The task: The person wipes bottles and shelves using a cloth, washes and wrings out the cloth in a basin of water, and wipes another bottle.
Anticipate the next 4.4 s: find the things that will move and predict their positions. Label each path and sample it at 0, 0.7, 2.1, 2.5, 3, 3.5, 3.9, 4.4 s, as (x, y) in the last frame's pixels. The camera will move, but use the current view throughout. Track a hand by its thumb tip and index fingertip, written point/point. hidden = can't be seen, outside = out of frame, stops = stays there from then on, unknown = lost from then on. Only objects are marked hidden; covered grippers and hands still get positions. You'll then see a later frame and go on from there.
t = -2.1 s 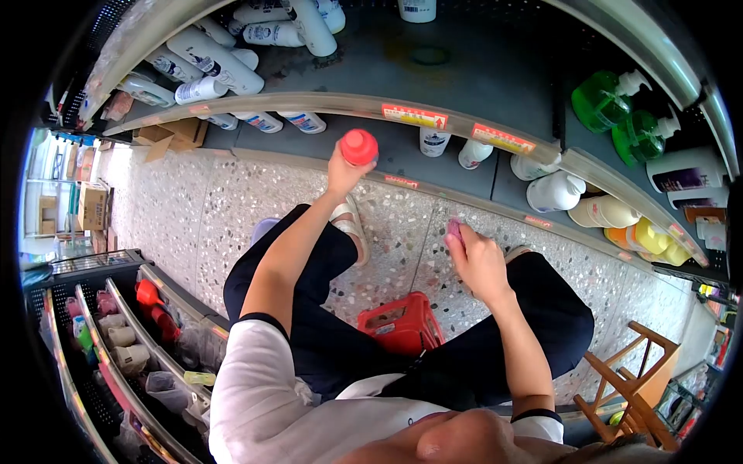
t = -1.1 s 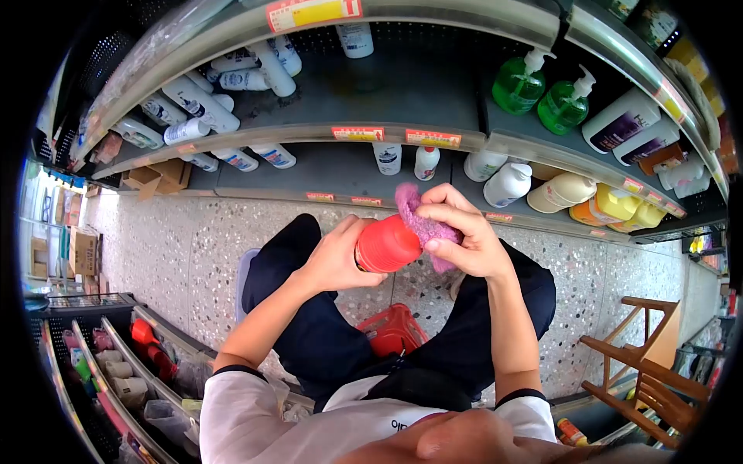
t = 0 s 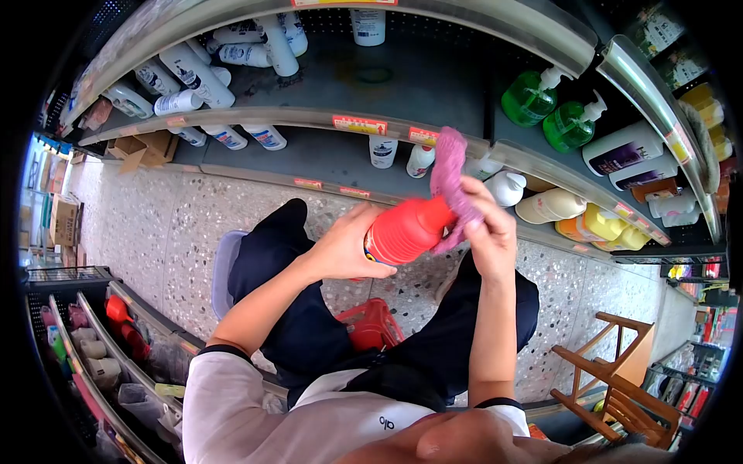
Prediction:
red plastic disinfectant bottle: (392, 238) (372, 264) (389, 221) (393, 227) (397, 246) (388, 223) stops
pink cloth: (453, 188) (413, 239) (428, 206) (429, 228) (433, 252) (429, 207) (424, 204) (430, 193)
left hand: (390, 268)/(393, 217) (369, 288)/(373, 245) (396, 253)/(384, 207) (394, 264)/(389, 213) (393, 286)/(404, 234) (395, 257)/(387, 210) (387, 251)/(373, 204) (391, 246)/(376, 201)
right hand: (463, 222)/(455, 199) (422, 252)/(413, 235) (424, 221)/(424, 203) (443, 209)/(438, 194) (445, 208)/(428, 197) (429, 220)/(428, 200) (412, 220)/(415, 200) (412, 212)/(417, 190)

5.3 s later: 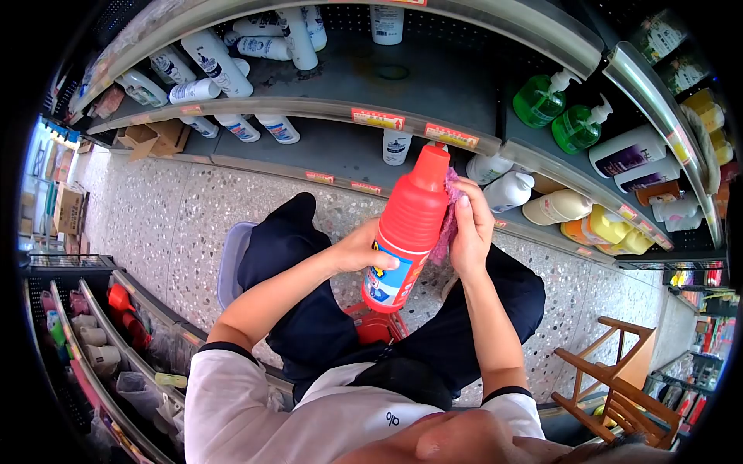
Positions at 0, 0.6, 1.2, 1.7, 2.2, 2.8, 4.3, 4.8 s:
red plastic disinfectant bottle: (406, 232) (413, 268) (396, 208) (402, 200) (395, 201) (392, 202) (393, 199) (397, 198)
pink cloth: (447, 216) (407, 219) (441, 217) (424, 191) (428, 194) (428, 198) (429, 192) (432, 189)
left hand: (398, 267)/(417, 227) (386, 289)/(430, 265) (400, 235)/(403, 201) (407, 230)/(406, 192) (406, 237)/(400, 190) (404, 239)/(397, 188) (403, 237)/(403, 189) (410, 237)/(402, 184)
right hand: (460, 197)/(448, 186) (449, 211)/(426, 208) (459, 203)/(442, 197) (402, 228)/(398, 205) (427, 214)/(422, 207) (426, 216)/(424, 206) (420, 221)/(417, 207) (420, 219)/(421, 198)

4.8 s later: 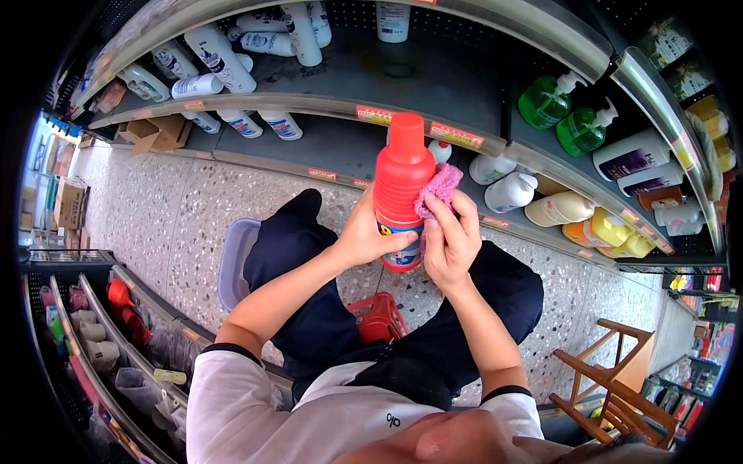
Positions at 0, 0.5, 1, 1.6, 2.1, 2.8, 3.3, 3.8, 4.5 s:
red plastic disinfectant bottle: (402, 197) (408, 207) (402, 200) (405, 206) (404, 197) (407, 200) (420, 190) (423, 182) (405, 185)
pink cloth: (438, 189) (438, 227) (440, 190) (437, 214) (440, 199) (433, 238) (437, 229) (437, 218) (432, 185)
left hand: (414, 237)/(407, 183) (413, 250)/(410, 189) (414, 237)/(408, 185) (410, 250)/(410, 194) (409, 233)/(397, 179) (397, 245)/(398, 178) (404, 221)/(401, 178) (413, 220)/(400, 168) (406, 222)/(393, 177)
right hand: (424, 219)/(426, 198) (446, 198)/(439, 175) (414, 223)/(416, 196) (441, 198)/(436, 169) (440, 206)/(438, 174) (447, 205)/(434, 177) (455, 202)/(455, 172) (451, 195)/(460, 170) (407, 215)/(402, 192)

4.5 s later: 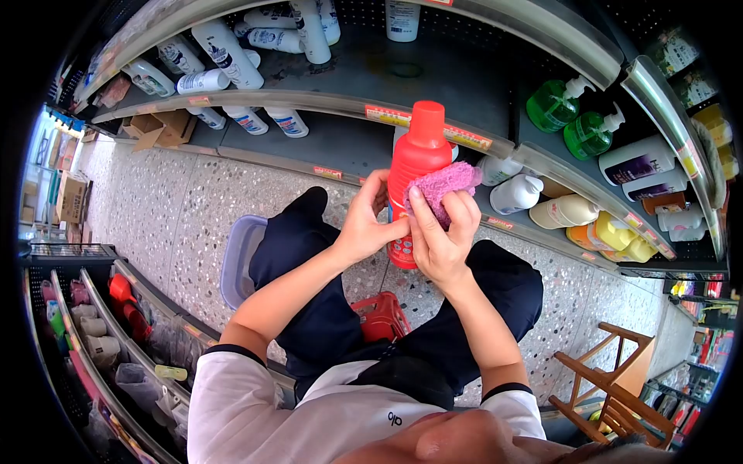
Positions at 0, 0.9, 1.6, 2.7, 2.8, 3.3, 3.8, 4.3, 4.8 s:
red plastic disinfectant bottle: (414, 186) (422, 202) (410, 186) (430, 195) (430, 190) (419, 185) (411, 186) (411, 186) (408, 200)
pink cloth: (442, 187) (440, 246) (438, 192) (438, 246) (439, 243) (431, 229) (445, 197) (437, 202) (444, 230)
left hand: (415, 223)/(403, 177) (412, 240)/(406, 183) (409, 219)/(398, 173) (412, 224)/(405, 178) (407, 215)/(404, 175) (425, 228)/(408, 173) (420, 221)/(402, 172) (416, 221)/(405, 174) (404, 239)/(408, 186)
right hand: (416, 216)/(413, 193) (460, 198)/(451, 168) (419, 222)/(415, 207) (467, 196)/(457, 183) (468, 195)/(460, 181) (452, 200)/(450, 186) (431, 218)/(434, 205) (422, 225)/(421, 212) (460, 205)/(448, 201)

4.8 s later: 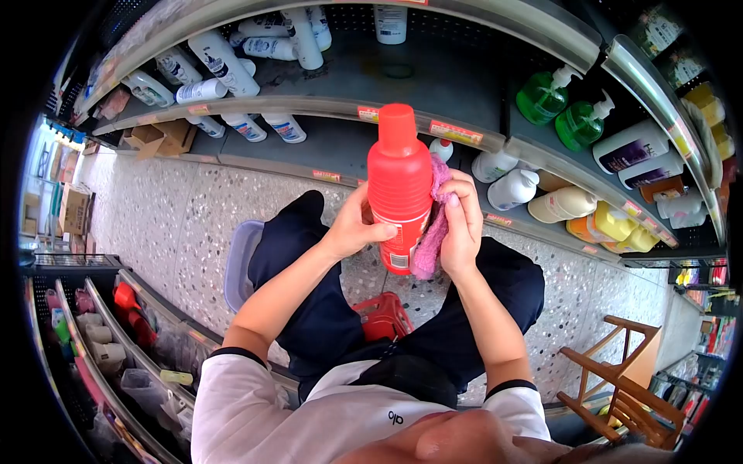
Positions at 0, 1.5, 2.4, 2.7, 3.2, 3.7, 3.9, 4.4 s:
red plastic disinfectant bottle: (399, 194) (401, 206) (405, 192) (403, 187) (410, 203) (410, 194) (395, 185) (367, 163)
pink cloth: (434, 220) (442, 218) (429, 189) (437, 182) (443, 210) (444, 176) (436, 166) (407, 183)
left hand: (396, 232)/(399, 181) (386, 239)/(409, 191) (409, 228)/(405, 180) (411, 227)/(402, 173) (407, 245)/(409, 190) (411, 231)/(410, 179) (399, 212)/(398, 173) (365, 177)/(370, 156)
right hand: (449, 196)/(436, 192) (451, 199)/(439, 197) (408, 236)/(403, 213) (412, 223)/(415, 199) (448, 193)/(438, 167) (446, 193)/(444, 164) (424, 204)/(427, 170) (393, 225)/(386, 201)

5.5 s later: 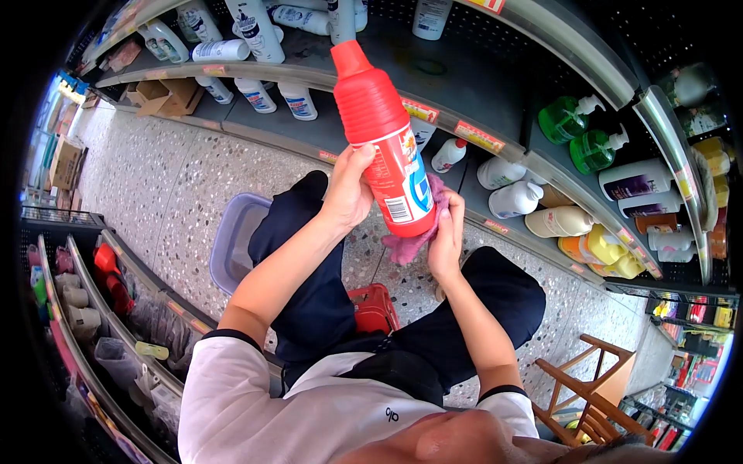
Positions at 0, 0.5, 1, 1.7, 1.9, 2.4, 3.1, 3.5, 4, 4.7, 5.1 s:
red plastic disinfectant bottle: (381, 142) (382, 141) (381, 140) (393, 149) (402, 153) (428, 154) (382, 138) (381, 144) (386, 147) (375, 139) (394, 153)
pink cloth: (420, 230) (428, 225) (436, 198) (417, 258) (428, 258) (479, 201) (435, 198) (435, 211) (416, 248) (431, 199) (417, 255)
left hand: (365, 142)/(385, 131) (367, 138)/(392, 132) (364, 138)/(388, 130) (368, 148)/(410, 136) (381, 158)/(415, 136) (408, 150)/(429, 144) (373, 142)/(406, 135) (376, 150)/(405, 135) (370, 157)/(407, 138) (365, 150)/(403, 133) (382, 166)/(413, 144)
right hand: (442, 208)/(435, 196) (447, 208)/(442, 198) (414, 229)/(422, 216) (443, 207)/(421, 192) (460, 207)/(443, 192) (490, 197)/(486, 187) (410, 231)/(414, 223) (442, 213)/(439, 205) (447, 199)/(439, 191) (407, 233)/(411, 223) (447, 199)/(425, 187)

